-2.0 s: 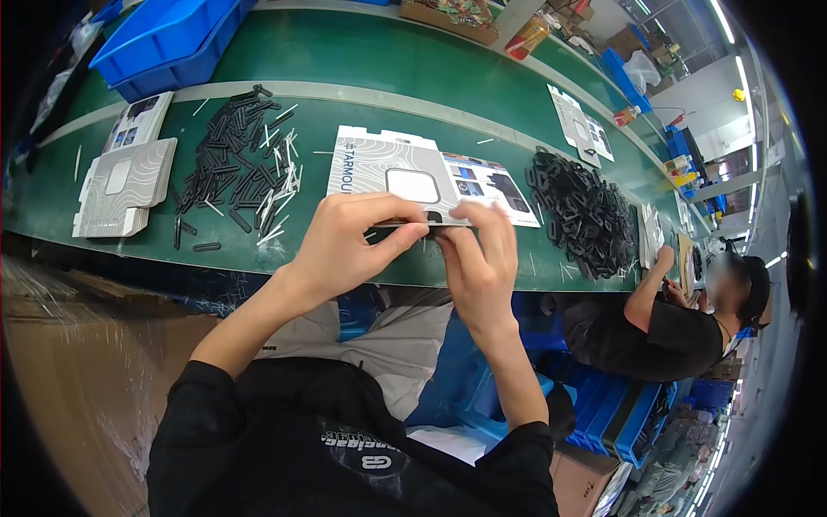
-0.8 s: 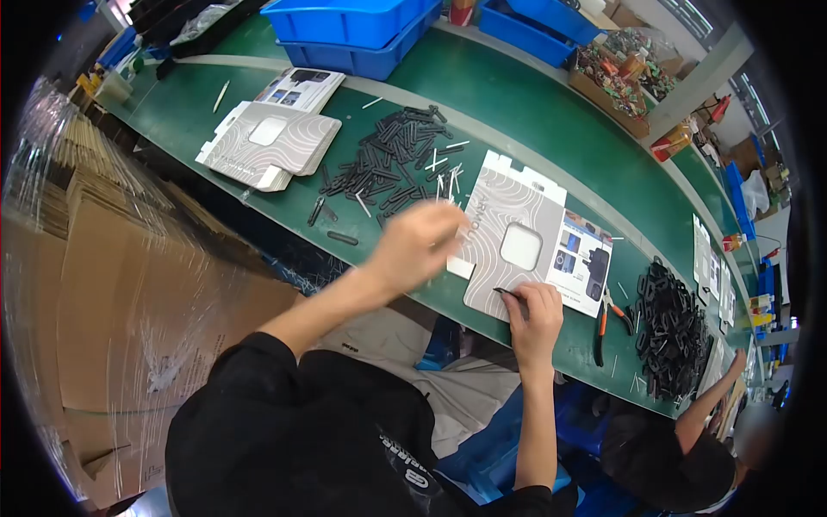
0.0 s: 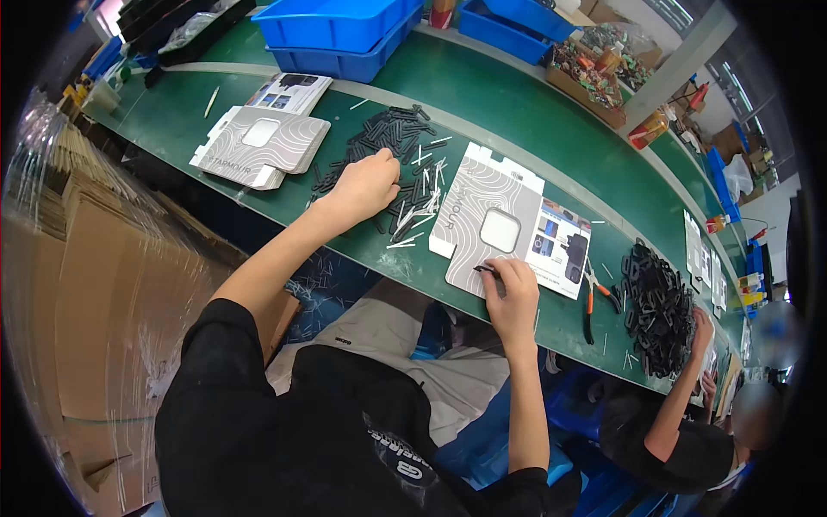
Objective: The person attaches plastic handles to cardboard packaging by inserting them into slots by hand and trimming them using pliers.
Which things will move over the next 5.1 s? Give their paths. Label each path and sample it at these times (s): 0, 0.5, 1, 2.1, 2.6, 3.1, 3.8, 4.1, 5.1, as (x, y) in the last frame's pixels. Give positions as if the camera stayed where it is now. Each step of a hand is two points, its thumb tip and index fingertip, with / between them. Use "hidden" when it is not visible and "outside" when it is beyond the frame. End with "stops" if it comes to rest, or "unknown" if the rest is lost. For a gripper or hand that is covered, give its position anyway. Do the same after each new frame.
black slotted plastic strip: hidden (472, 213) (487, 244) (488, 269) (486, 271) stops
left hand: (389, 185)/(385, 178) (458, 227)/(468, 211) (481, 251)/(493, 239) (474, 272)/(484, 263) (474, 273)/(481, 265) (467, 276)/(474, 267) stops
right hand: (485, 275)/(488, 263) (486, 277)/(491, 267) (484, 278)/(488, 267) (491, 281)/(497, 272) (490, 281)/(495, 272) (487, 285)/(493, 277) (487, 284)/(490, 274) (492, 289)/(493, 278) (493, 290)/(494, 279)

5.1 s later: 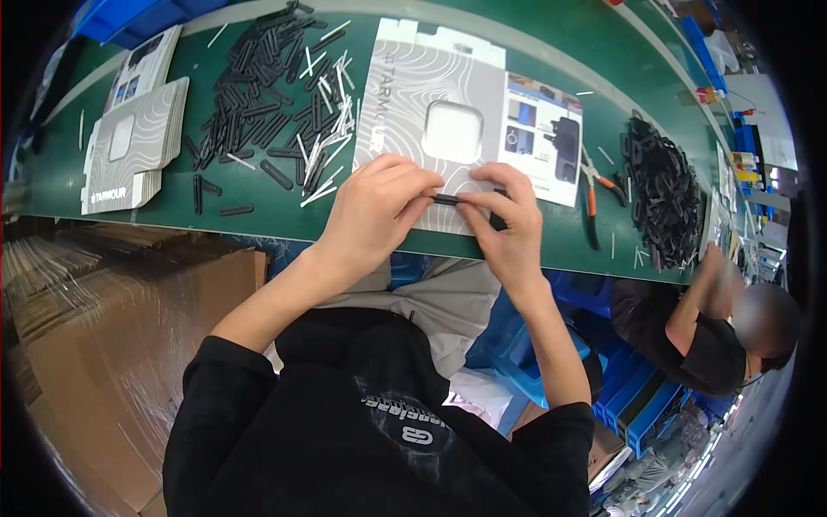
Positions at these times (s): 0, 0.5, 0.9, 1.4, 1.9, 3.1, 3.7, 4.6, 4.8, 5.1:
flat printed cardboard box: (461, 129) (455, 122) (464, 118) (472, 143) (466, 172) (478, 182) (478, 180) (476, 179) (474, 177) (467, 173)
orange-handled pliers: (596, 187) (596, 187) (602, 188) (545, 311) (491, 342) (485, 328) (487, 329) (464, 326) (462, 332) (468, 348)
black plastic handle: (445, 202) (440, 190) (450, 182) (482, 214) (467, 243) (474, 258) (474, 254) (470, 252) (468, 249) (465, 246)
black slotted plastic strip: (445, 199) (448, 199) (448, 201) (496, 242) (486, 257) (482, 266) (482, 267) (482, 267) (482, 267) (491, 271)
left hand: (420, 206)/(434, 192) (423, 202)/(433, 188) (424, 203)/(434, 190) (474, 241)/(485, 231) (465, 259)/(483, 249) (460, 270)/(478, 261) (458, 270)/(477, 261) (460, 263)/(475, 256) (458, 272)/(476, 263) (469, 268)/(490, 261)
right hand: (463, 214)/(461, 200) (582, 211)/(623, 188) (595, 202)/(611, 187) (562, 324)/(521, 299) (498, 367)/(473, 315) (471, 362)/(470, 317) (471, 359)/(470, 317) (446, 355)/(446, 312) (444, 366)/(447, 325) (446, 374)/(455, 337)

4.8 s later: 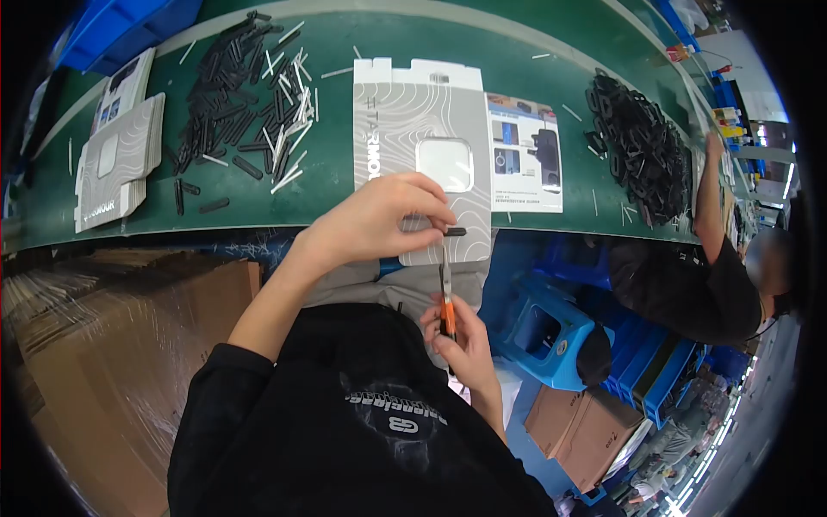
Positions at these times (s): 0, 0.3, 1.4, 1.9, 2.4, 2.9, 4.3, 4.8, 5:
flat printed cardboard box: (450, 160) (461, 161) (653, 20) stops
flat printed cardboard box: (112, 150) (112, 150) (112, 150) (117, 129) (522, 155) (465, 97) (458, 137) (431, 123) (423, 124)
orange-handled pliers: (447, 305) (457, 324) (571, 185) (552, 157) (572, 161) stops
black plastic handle: (454, 233) (450, 229) (520, 9) (520, 9) (520, 9) (520, 9) hidden hidden hidden
black plastic handle: hidden hidden hidden hidden (599, 146) (493, 227) (467, 202) (437, 197) (429, 196)
left hand: (430, 240)/(447, 227) (439, 233)/(458, 222) (179, 90)/(155, 73) (96, 142)/(97, 131) (445, 199)/(471, 187) (452, 171)/(459, 154) (458, 228)/(470, 217) (432, 203)/(443, 193) (410, 202)/(420, 190)
right hand: (433, 343)/(431, 301) (439, 353)/(443, 314) (545, 218)/(578, 182) (544, 185)/(566, 159) (592, 150)/(602, 144) (496, 246)/(492, 226) (468, 224)/(458, 216) (481, 244)/(482, 228) (468, 242)/(473, 222)

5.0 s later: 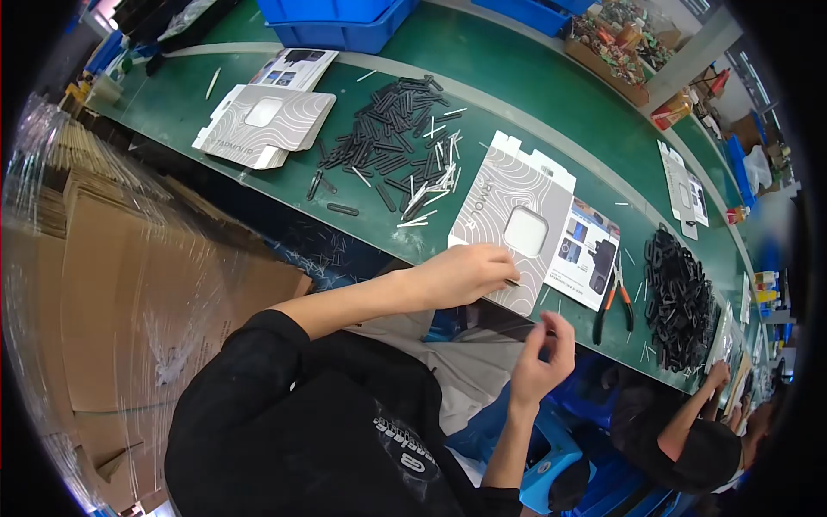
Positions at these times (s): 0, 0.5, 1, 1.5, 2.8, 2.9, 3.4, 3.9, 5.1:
orange-handled pliers: (615, 292) (615, 292) (615, 292) (615, 292) (615, 292) (615, 292) (615, 292) (615, 292) (599, 376)
black plastic handle: (513, 282) (502, 266) (496, 268) (487, 268) (492, 282) (494, 283) (492, 298) (493, 288) (500, 305)
black slotted plastic strip: hidden hidden hidden (517, 259) (508, 272) (509, 270) (507, 269) (505, 268) (520, 295)
left hand: (498, 280)/(509, 274) (379, 144)/(383, 135) (410, 164)/(410, 160) (503, 262)/(510, 258) (493, 270)/(500, 267) (493, 269)/(500, 264) (488, 269)/(499, 263) (491, 265)/(500, 257) (498, 285)/(508, 284)
right hand: (525, 326)/(535, 313) (505, 272)/(509, 262) (505, 275)/(509, 264) (514, 280)/(527, 262) (512, 284)/(517, 273) (512, 283)/(517, 272) (510, 281)/(515, 269) (514, 283)/(517, 271) (602, 383)/(589, 361)

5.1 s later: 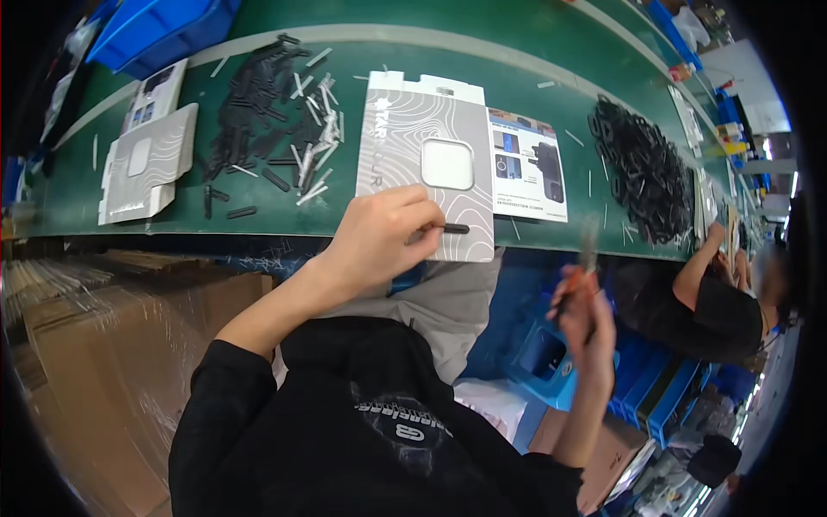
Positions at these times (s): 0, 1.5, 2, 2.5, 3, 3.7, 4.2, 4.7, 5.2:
flat printed cardboard box: (455, 162) (466, 187) (465, 185) outside (638, 54) stops
flat printed cardboard box: (143, 150) (143, 150) (143, 150) (143, 150) (143, 150) (129, 112) (481, 168) (470, 172) (493, 172)
orange-handled pliers: (581, 284) (459, 319) (459, 318) (539, 270) (545, 196) (551, 173) (576, 177) stops
black plastic handle: (455, 230) (466, 254) (468, 250) (524, 13) (631, 80) stops
black plastic handle: hidden hidden hidden hidden hidden hidden hidden (681, 156) (487, 253)
black slotted plastic strip: (455, 227) (466, 253) (468, 249) (512, 22) hidden hidden hidden hidden hidden
left hand: (427, 225)/(436, 220) (435, 256)/(450, 250) (438, 254)/(453, 247) (486, 17)/(499, 10) (258, 76)/(242, 45) (89, 178)/(91, 155) (430, 245)/(447, 228) (429, 236)/(448, 217) (468, 234)/(480, 227)
right hand: (587, 291)/(565, 269) (441, 343)/(451, 312) (439, 341)/(450, 313) (523, 290)/(543, 263) (529, 219)/(549, 191) (552, 195)/(574, 176) (625, 176)/(638, 169) (673, 161)/(670, 159) (486, 262)/(481, 257)

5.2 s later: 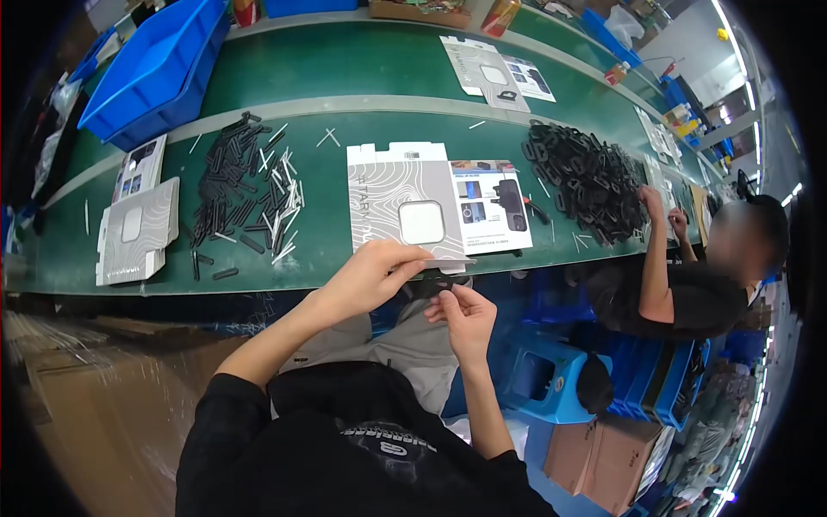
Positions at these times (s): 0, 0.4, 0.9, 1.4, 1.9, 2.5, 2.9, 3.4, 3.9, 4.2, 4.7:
flat printed cardboard box: (429, 212) (422, 218) (411, 219) (364, 183) stops
black plastic handle: (441, 284) (430, 279) (421, 277) (365, 236) (365, 230) (371, 238) stops
black slotted plastic strip: (225, 273) (225, 273) (225, 273) (225, 273) (236, 293) (330, 245) (362, 233) (372, 233) (373, 236) stops
left hand: (415, 268)/(427, 261) (411, 278)/(424, 270) (403, 290)/(413, 283) (318, 250)/(326, 237) (232, 301)/(230, 290) (333, 252)/(342, 240) (352, 244)/(351, 236) (366, 235)/(364, 233) (357, 245)/(358, 238) (355, 254)/(356, 244) (355, 248)/(358, 237)
right hand: (441, 292)/(436, 289) (432, 284)/(427, 285) (428, 296)/(420, 281) (376, 263)/(376, 238) (374, 242)/(376, 233) (383, 248)/(382, 241) (381, 248)/(379, 238) (382, 242)/(380, 232) (386, 243)/(382, 233) (381, 250)/(377, 239) (379, 246)/(378, 237)

